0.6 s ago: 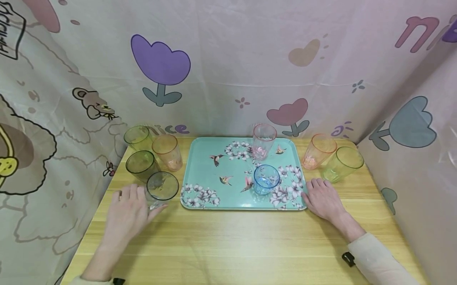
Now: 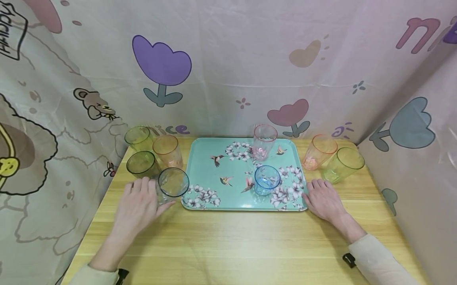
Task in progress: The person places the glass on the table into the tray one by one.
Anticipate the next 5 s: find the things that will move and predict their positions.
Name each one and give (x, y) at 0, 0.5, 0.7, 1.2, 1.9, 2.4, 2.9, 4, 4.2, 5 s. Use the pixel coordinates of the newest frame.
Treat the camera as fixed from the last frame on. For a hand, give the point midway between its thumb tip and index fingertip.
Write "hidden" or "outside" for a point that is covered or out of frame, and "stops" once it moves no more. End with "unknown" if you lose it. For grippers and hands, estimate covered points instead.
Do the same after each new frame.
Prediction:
clear gray-blue glass: (172, 188) (187, 183) (193, 181) (207, 178) (220, 170) (227, 162) (231, 155) (237, 142) stops
left hand: (154, 199) (170, 194) (177, 191) (192, 185) (206, 179) (215, 172) (221, 161) (229, 145) stops

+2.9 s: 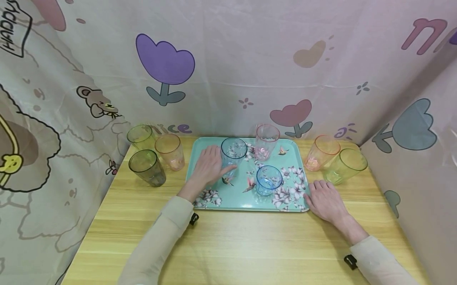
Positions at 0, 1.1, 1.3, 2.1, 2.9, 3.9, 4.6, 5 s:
clear gray-blue glass: (233, 155) (239, 142) stops
left hand: (223, 161) (232, 145) (232, 144) (233, 142) (232, 142) (226, 146) (215, 155) (196, 160)

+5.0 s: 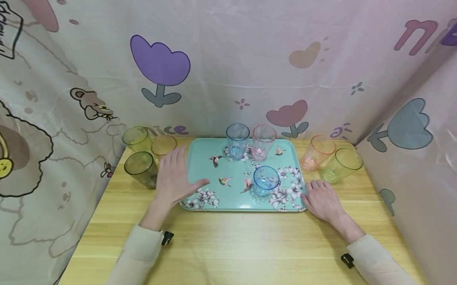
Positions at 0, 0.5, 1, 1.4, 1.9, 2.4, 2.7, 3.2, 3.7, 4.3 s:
left hand: (192, 162) (167, 170) (132, 173) (126, 175) (126, 174) (129, 175) (134, 176) (136, 177) (138, 179) (137, 181)

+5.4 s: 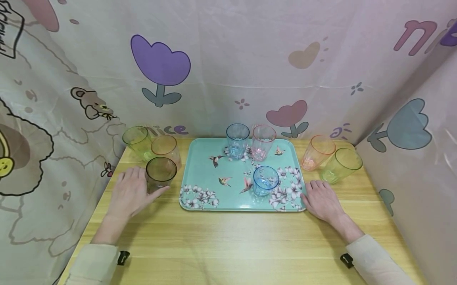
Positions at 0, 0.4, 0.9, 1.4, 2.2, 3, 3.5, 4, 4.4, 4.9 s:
dark smoky glass: (161, 176) (170, 177) (181, 176) (198, 173) (219, 170) (232, 171) (239, 173) stops
left hand: (147, 184) (157, 185) (170, 185) (186, 179) (208, 176) (222, 174) (230, 175) (231, 176) (231, 176) (226, 176)

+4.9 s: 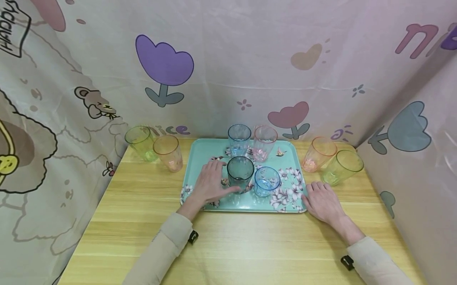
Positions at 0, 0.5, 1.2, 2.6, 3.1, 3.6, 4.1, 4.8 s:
left hand: (228, 177) (219, 173) (204, 169) (156, 153) (158, 154) (160, 157) stops

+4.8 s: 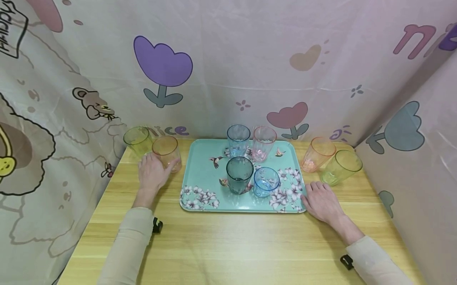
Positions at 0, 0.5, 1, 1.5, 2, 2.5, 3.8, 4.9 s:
clear orange glass: (168, 154) (169, 153) (172, 154) (176, 153) (178, 154) (180, 152) (202, 144) (209, 143)
left hand: (161, 160) (160, 158) (163, 159) (167, 159) (167, 162) (168, 161) (191, 151) (201, 147)

